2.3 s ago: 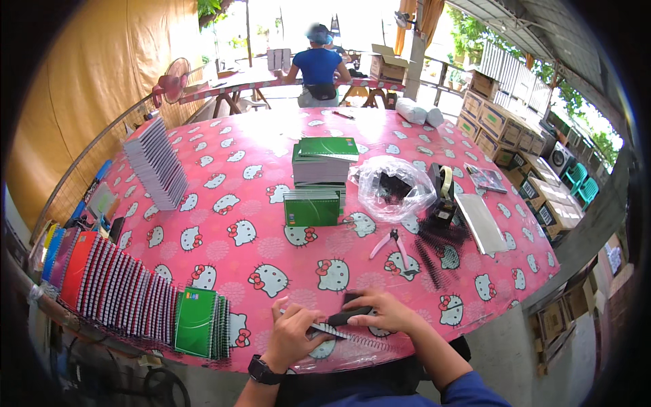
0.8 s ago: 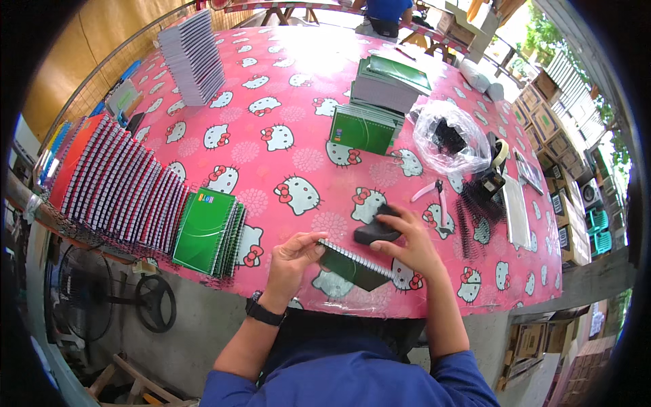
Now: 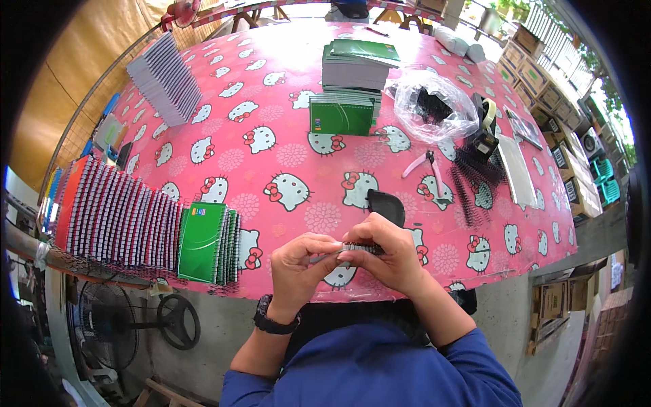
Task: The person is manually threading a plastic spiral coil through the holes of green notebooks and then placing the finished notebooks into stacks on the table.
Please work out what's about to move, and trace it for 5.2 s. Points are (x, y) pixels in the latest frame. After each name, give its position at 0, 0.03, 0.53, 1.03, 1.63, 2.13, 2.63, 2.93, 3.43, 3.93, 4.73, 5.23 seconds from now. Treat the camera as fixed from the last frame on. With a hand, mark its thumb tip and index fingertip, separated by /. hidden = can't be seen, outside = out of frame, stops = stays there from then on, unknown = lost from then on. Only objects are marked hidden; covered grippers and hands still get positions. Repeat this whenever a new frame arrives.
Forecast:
black rubber pad: (387, 208) (387, 208) (387, 208) (372, 217) (386, 214) (386, 214) (386, 214) (386, 214) (386, 214) (386, 214) (386, 214) (385, 224)
green notebook: (346, 251) (345, 251) (332, 258) (204, 228) (198, 234) (195, 239) stops
green notebook: (341, 118) (341, 118) (341, 118) (341, 118) (334, 118) (331, 140) (339, 253) (337, 255) (340, 240) (336, 243) (335, 247) (338, 250)
black spiral coil: (351, 247) (351, 247) (331, 249) (181, 212) (176, 234) stops
black spiral coil: hidden hidden hidden hidden hidden hidden hidden hidden (462, 190) (404, 244) (393, 263) (393, 275)
left hand: (339, 258)/(336, 245) (338, 258)/(336, 246) (332, 254)/(326, 248) (177, 249)/(165, 239) (202, 262)/(203, 250) (297, 222)/(269, 196) (332, 260)/(320, 242) (344, 261)/(355, 251) (350, 244)/(357, 237) (363, 251)/(361, 240) (373, 264)/(371, 252) (361, 262)/(352, 248)
right hand: (340, 257)/(351, 240) (340, 258)/(351, 240) (333, 252)/(338, 242) (358, 221)/(353, 189) (358, 117)/(358, 107) (358, 148)/(361, 141) (368, 241)/(372, 233) (387, 227)/(387, 223) (468, 184)/(471, 178) (403, 253)/(397, 237) (393, 246)/(386, 214) (387, 249)/(379, 219)

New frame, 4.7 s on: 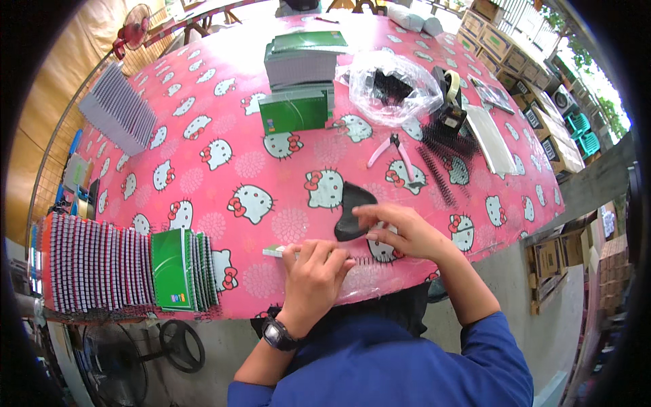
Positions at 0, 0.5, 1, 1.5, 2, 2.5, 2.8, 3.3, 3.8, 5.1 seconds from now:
black rubber pad: (355, 209) (358, 220) (356, 226) (344, 228) (325, 231) (326, 201) (353, 175) stops
green notebook: (307, 254) (311, 257) (311, 254) (309, 249) (311, 251) (318, 248) (324, 227) (308, 240) (303, 252) (173, 273)
black spiral coil: (371, 260) (373, 272) (363, 258) (344, 255) (318, 248) (319, 239) (323, 216) (312, 229) (299, 239) hidden
left hand: (351, 264)/(346, 253) (339, 264)/(326, 252) (329, 260)/(320, 241) (305, 248)/(271, 215) (278, 243)/(272, 224) (280, 242)/(277, 225) (297, 226)/(296, 209) (302, 236)/(297, 224) (297, 240)/(291, 232) (305, 109)/(306, 99)
right hand: (368, 242)/(356, 210) (364, 246)/(350, 216) (368, 249)/(348, 238) (355, 240)/(336, 229) (331, 237)/(314, 226) (329, 216)/(327, 186) (325, 228)/(322, 197) (312, 239)/(309, 216) (302, 242)/(303, 231) (404, 157)/(413, 152)

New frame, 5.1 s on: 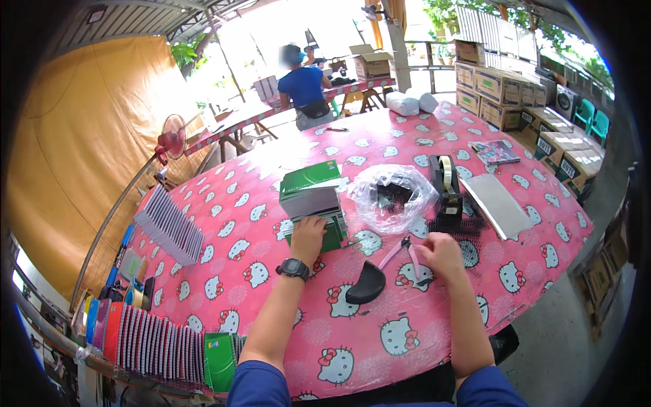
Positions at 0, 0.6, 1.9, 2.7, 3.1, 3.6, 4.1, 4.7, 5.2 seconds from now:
black rubber pad: (366, 285) (366, 285) (366, 285) (366, 285) (366, 285) (369, 283) (366, 295) (375, 326) (365, 325)
green notebook: (323, 237) (325, 261) (328, 331) (335, 333) (337, 333) (341, 335) (344, 339) (345, 344) (341, 338)
black spiral coil: hidden (435, 248) (381, 325) (391, 321) (397, 329) (408, 341) (403, 348) (382, 349) (360, 343)
left hand: (327, 231)/(326, 222) (319, 255)/(317, 248) (351, 331)/(352, 328) (359, 333)/(360, 327) (361, 333)/(361, 326) (377, 341)/(371, 332) (368, 343)/(358, 327) (356, 347)/(345, 340) (337, 335)/(317, 309)
right hand: (416, 257)/(424, 249) (435, 245)/(440, 241) (373, 325)/(370, 325) (388, 334)/(380, 314) (387, 331)/(380, 320) (371, 302)/(368, 270) (367, 314)/(363, 285) (384, 345)/(366, 333) (368, 338)/(355, 324)

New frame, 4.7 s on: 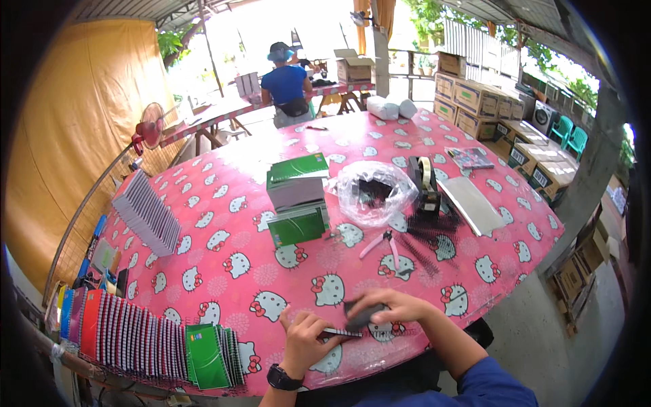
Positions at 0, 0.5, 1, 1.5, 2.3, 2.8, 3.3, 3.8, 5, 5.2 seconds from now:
black rubber pad: (363, 312) (352, 312) (337, 313) (359, 285) (355, 284) stops
green notebook: (332, 333) (328, 326) (333, 327) (344, 324) (321, 329) (319, 343) (314, 343) (198, 367) (203, 353) (203, 353)
black spiral coil: (370, 335) (348, 331) (340, 327) (344, 318) (322, 323) (317, 332) (305, 333) (207, 359) (187, 351) (187, 351)
left hand: (342, 336)/(331, 329) (322, 325)/(303, 298) (307, 322)/(301, 307) (311, 323)/(311, 310) (303, 326)/(301, 319) (306, 331)/(301, 328) (309, 330)/(284, 316) (176, 325)/(185, 323) (260, 368)/(246, 355) (284, 352)/(271, 338)
right hand: (373, 330)/(353, 321) (357, 325)/(341, 313) (343, 324)/(328, 311) (349, 303)/(347, 272) (313, 332)/(310, 317) (308, 340)/(315, 325) (311, 329)/(310, 324) (353, 302)/(346, 268) (310, 217)/(310, 210) (309, 229)/(309, 221)

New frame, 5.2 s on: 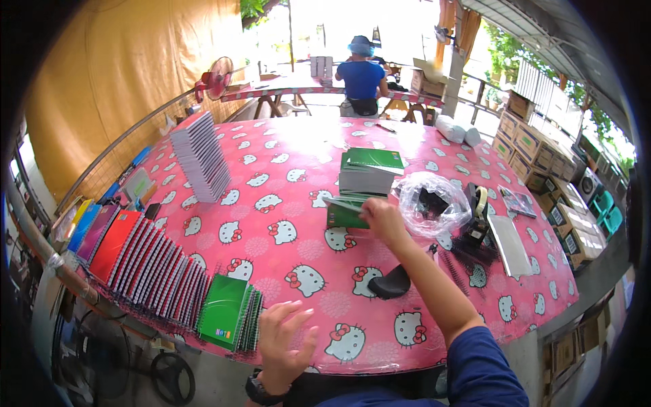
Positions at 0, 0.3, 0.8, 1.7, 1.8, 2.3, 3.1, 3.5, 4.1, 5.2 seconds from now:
black rubber pad: (390, 283) (390, 283) (390, 283) (390, 283) (390, 283) (388, 282) (391, 328) (381, 318) (364, 316) (389, 272)
green notebook: (346, 209) (345, 309) (347, 309) (347, 312) (347, 312) (346, 313) (339, 324) (335, 319) (339, 316) (350, 317)
black spiral coil: hidden hidden (443, 261) (398, 316) (397, 316) (402, 326) (406, 342) (385, 335) (374, 325) (353, 309)
left hand: (315, 330)/(310, 313) (355, 317)/(367, 297) (355, 315)/(370, 305) (369, 316)/(368, 309) (369, 317)/(368, 310) (380, 327)/(377, 314) (352, 330)/(348, 319) (353, 329)/(352, 310) (351, 323)/(349, 287) (320, 311)/(322, 301)
right hand: (363, 219)/(365, 212) (368, 317)/(368, 304) (442, 264)/(446, 261) (394, 316)/(389, 311) (393, 317)/(388, 312) (391, 289)/(399, 270) (408, 331)/(383, 319) (392, 331)/(375, 319) (374, 323)/(360, 309) (376, 294)/(373, 271)

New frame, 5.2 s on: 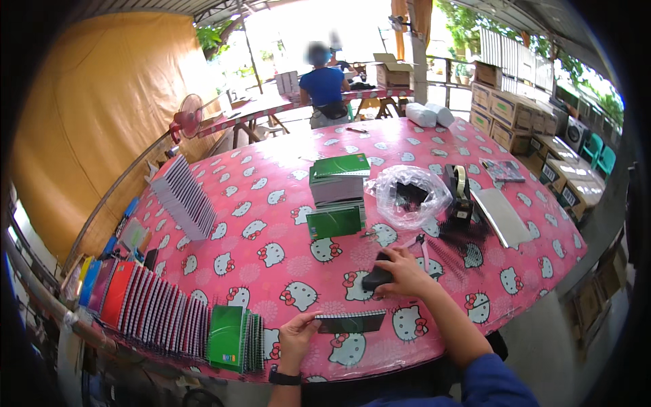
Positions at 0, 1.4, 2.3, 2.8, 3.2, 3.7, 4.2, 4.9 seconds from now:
black rubber pad: (378, 273) (368, 298) (390, 281) stops
green notebook: (350, 323) (251, 330) (227, 334) stops
green notebook: (335, 222) (335, 222) (342, 222) (333, 221) (341, 299) (344, 314) stops
black spiral coil: (351, 314) (249, 348) hidden hidden hidden hidden hidden hidden
black spiral coil: hidden hidden hidden (441, 254) (436, 251) (444, 244) (396, 304) (399, 308)
left hand: (319, 321)/(320, 312) (206, 319)/(211, 310) (342, 224)/(344, 217) (333, 220)/(332, 215) (343, 296)/(342, 288) (360, 315)/(359, 309) (362, 315)/(362, 310) (370, 317)/(366, 308)
right hand: (369, 296)/(362, 275) (373, 309)/(365, 277) (408, 271)/(406, 266) (449, 251)/(450, 248) (434, 261)/(442, 255) (448, 246)/(443, 239) (391, 310)/(385, 302) (390, 311)/(378, 293)

